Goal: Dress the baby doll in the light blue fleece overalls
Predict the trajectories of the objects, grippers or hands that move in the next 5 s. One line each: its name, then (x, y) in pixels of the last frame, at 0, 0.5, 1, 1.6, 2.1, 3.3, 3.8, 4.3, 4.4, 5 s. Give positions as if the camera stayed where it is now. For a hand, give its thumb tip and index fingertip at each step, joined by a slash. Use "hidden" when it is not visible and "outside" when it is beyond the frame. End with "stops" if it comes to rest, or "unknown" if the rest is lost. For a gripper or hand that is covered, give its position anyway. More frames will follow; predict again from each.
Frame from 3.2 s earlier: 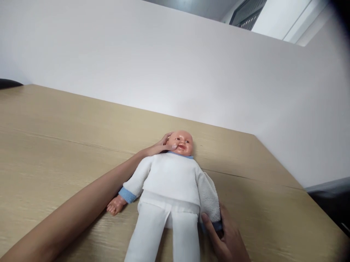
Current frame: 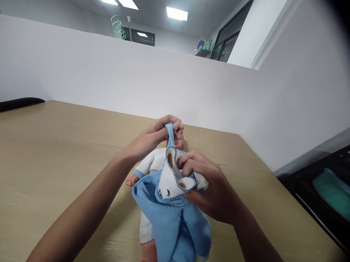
light blue fleece overalls: (175, 215) (182, 189) (180, 188) (171, 186) (176, 185) (175, 181) (173, 187) (181, 200) (182, 210) (172, 250)
left hand: (181, 127)/(181, 133) (172, 137)/(177, 133) (173, 164)/(180, 148) (172, 144)/(178, 149) (164, 169)/(165, 164) (175, 165)/(179, 158) (160, 177)/(164, 173) (163, 185)/(161, 188) (158, 213)/(159, 204) (162, 258)/(162, 230)
right hand: (178, 184)/(188, 185) (184, 156)/(195, 163) (172, 163)/(179, 148) (184, 178)/(179, 143) (185, 168)/(186, 153) unknown

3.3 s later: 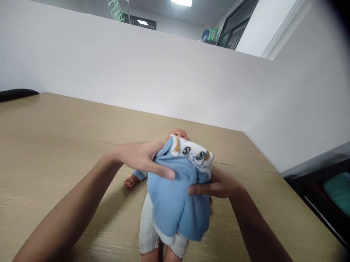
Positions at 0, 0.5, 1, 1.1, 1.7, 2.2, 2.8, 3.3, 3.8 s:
light blue fleece overalls: (180, 191) (178, 197) (189, 217) (191, 231) outside (168, 235) (169, 228) (162, 244) (167, 224)
left hand: (181, 171)/(185, 162) (163, 187)/(168, 180) (168, 201)/(164, 199) (161, 245)/(162, 222) outside/(165, 244) (155, 223)/(157, 213) (152, 220)/(155, 204) (147, 239)/(153, 216) (145, 213)/(152, 202)

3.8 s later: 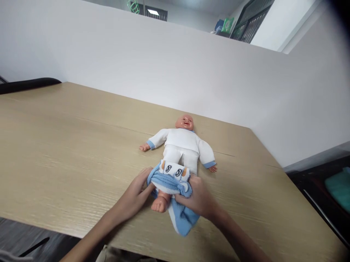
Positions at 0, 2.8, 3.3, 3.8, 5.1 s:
light blue fleece overalls: (175, 189) (191, 184) (190, 188) (193, 204) (193, 201)
left hand: (158, 179)/(163, 173) (188, 187)/(189, 185) (197, 189)/(201, 184) (188, 199)/(193, 181) (190, 198)/(198, 181)
right hand: (177, 192)/(174, 186) (212, 209)/(191, 191) (202, 182)/(197, 175) (200, 211)/(201, 206) (196, 214)/(202, 202)

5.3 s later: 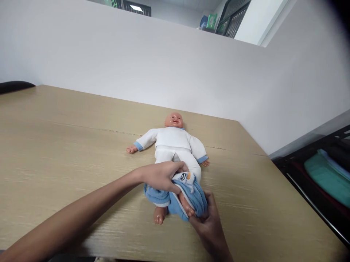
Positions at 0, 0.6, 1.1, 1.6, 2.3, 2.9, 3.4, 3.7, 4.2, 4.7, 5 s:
light blue fleece overalls: (180, 197) (183, 190) (177, 177) (170, 177) (171, 163) (167, 167) (167, 168) (167, 168) (166, 170) (167, 169) (168, 167)
left hand: (178, 194)/(187, 178) (178, 203)/(180, 180) (160, 163)/(161, 162) (155, 159)/(156, 159) (164, 137)/(161, 140) (151, 142)/(153, 146) (149, 153)/(152, 150) (150, 143)/(151, 146) (152, 145)/(150, 148) (153, 144)/(155, 146) (153, 141)/(157, 142)
right hand: (188, 208)/(196, 195) (199, 199)/(195, 182) (195, 167)/(192, 164) (189, 167)/(187, 166) (186, 146)/(186, 145) (188, 148)/(183, 147) (187, 162)/(185, 154) (189, 152)/(185, 148) (187, 152)/(187, 151) (188, 151)/(186, 152) (190, 149)/(188, 149)

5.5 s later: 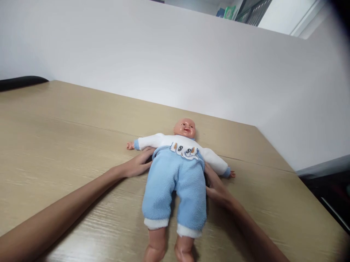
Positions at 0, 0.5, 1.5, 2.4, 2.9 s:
right hand: (197, 185)/(195, 166) (201, 167)/(197, 174) (202, 155)/(201, 161) (152, 140)/(146, 140) (153, 132)/(152, 129)

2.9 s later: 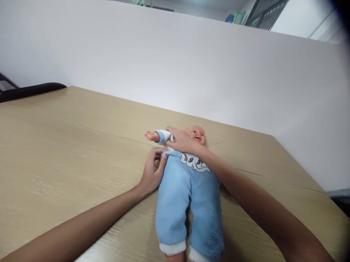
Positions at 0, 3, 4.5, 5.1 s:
left hand: (166, 155)/(166, 154) (182, 141)/(178, 143) (198, 147)/(196, 145) (224, 166)/(224, 165)
right hand: (167, 141)/(165, 138) (189, 147)/(194, 148) (232, 192)/(233, 177) (226, 160)/(229, 148)

